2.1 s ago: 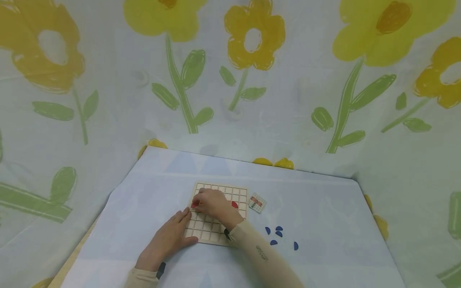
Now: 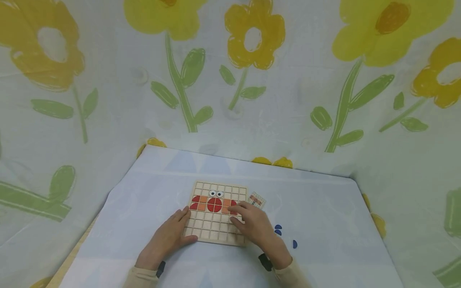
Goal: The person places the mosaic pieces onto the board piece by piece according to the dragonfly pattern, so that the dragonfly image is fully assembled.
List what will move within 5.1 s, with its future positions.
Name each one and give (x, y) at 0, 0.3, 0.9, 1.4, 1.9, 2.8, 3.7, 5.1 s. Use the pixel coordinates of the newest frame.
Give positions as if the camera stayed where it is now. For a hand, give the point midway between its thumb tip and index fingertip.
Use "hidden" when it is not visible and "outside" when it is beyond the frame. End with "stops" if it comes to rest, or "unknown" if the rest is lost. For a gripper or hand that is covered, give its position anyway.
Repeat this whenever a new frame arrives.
blue semicircle mosaic piece: (278, 226) (278, 226) (278, 226) (275, 225) (274, 224) (252, 210) (212, 206) (209, 215)
right hand: (227, 217) (262, 222) (277, 228) (271, 230) (271, 229) (250, 214) (209, 210) (206, 220)

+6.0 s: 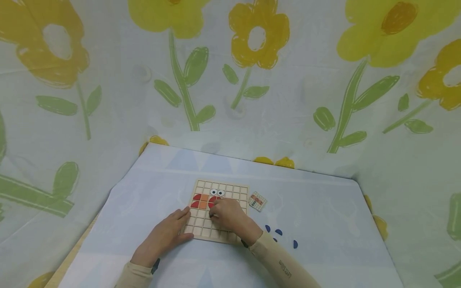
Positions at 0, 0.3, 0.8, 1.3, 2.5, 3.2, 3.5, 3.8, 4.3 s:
blue semicircle mosaic piece: (268, 228) (268, 228) (268, 228) (268, 228) (267, 228) (267, 228) (265, 228) (259, 221) (245, 213)
right hand: (209, 219) (210, 219) (236, 211) (264, 222) (265, 234) (265, 232) (263, 231) (257, 225) (242, 215)

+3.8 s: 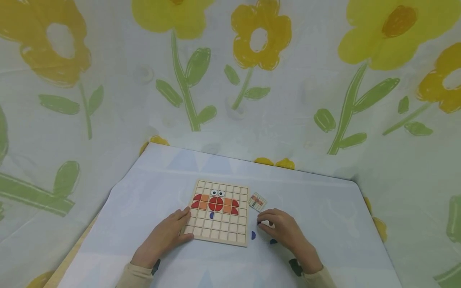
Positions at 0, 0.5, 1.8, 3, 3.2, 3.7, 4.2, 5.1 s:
blue semicircle mosaic piece: (259, 222) (246, 214) (215, 214) stops
right hand: (257, 226) (243, 216) (212, 217) (211, 219) (211, 220) (211, 220) (225, 206) (276, 232)

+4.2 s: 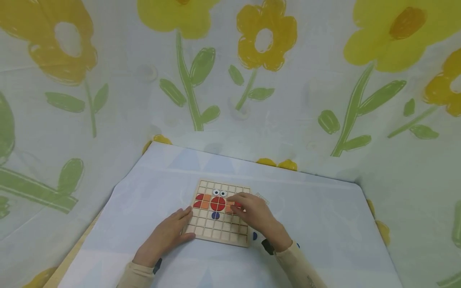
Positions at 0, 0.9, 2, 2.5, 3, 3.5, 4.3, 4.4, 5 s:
blue semicircle mosaic piece: (281, 234) (281, 234) (279, 233) (279, 233) (277, 230) (267, 224) (241, 219) (238, 220) (217, 217)
right hand: (228, 207) (278, 233) (278, 237) (277, 239) (276, 235) (266, 228) (239, 223) (236, 223) (215, 220)

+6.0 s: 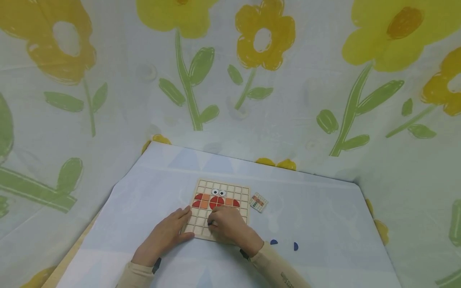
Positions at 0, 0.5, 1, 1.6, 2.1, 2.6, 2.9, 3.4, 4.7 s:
right hand: (205, 226) (206, 226) (206, 226) (224, 225) (249, 232) (268, 244) (269, 245) (272, 246) (274, 250)

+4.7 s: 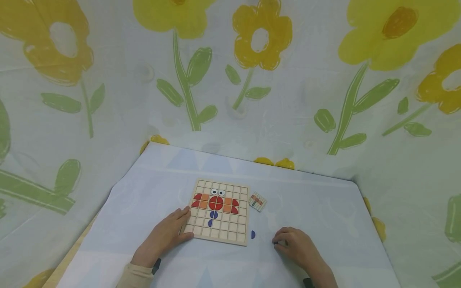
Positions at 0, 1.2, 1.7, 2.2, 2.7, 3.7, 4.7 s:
blue semicircle mosaic piece: (275, 242) (251, 223) (234, 210) (219, 217) (214, 222) stops
right hand: (273, 249) (248, 225) (231, 212) (217, 217) (210, 226) (211, 227) (256, 220)

